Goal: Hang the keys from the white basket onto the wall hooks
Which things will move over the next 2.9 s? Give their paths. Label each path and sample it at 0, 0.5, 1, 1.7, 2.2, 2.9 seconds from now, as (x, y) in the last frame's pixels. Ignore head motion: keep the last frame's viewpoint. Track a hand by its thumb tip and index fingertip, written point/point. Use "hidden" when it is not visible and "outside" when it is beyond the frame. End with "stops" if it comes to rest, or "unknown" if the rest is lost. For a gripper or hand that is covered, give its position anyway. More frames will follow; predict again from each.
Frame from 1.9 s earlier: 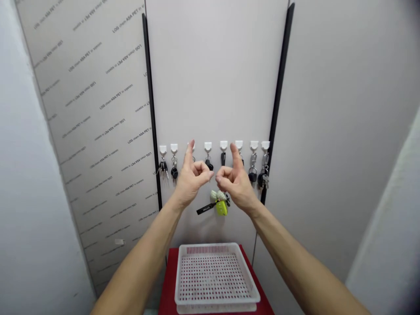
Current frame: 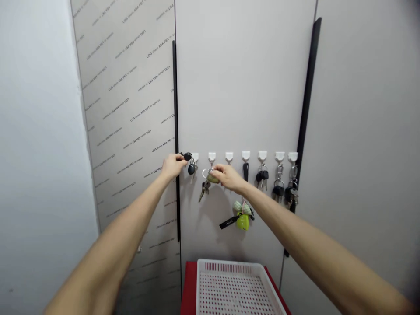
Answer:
bunch of black-headed silver keys: (186, 157) (188, 160) (185, 171) (179, 166) (178, 163) (220, 278)
black-headed keys on a clasp: (192, 169) (192, 169) (192, 169) (183, 179) (183, 179) (232, 305)
key bunch with olive leaf-shaped fob: (209, 182) (227, 222) (248, 304) stops
left hand: (186, 164)/(186, 165) (188, 161)/(186, 163) (186, 174)/(183, 176) (180, 163)/(181, 165) (178, 159)/(178, 160) (220, 290)/(226, 298)
right hand: (211, 173)/(212, 176) (225, 215)/(225, 217) (221, 225)/(215, 224) (204, 176)/(195, 171) (189, 174)/(181, 165) (230, 178)/(230, 167)

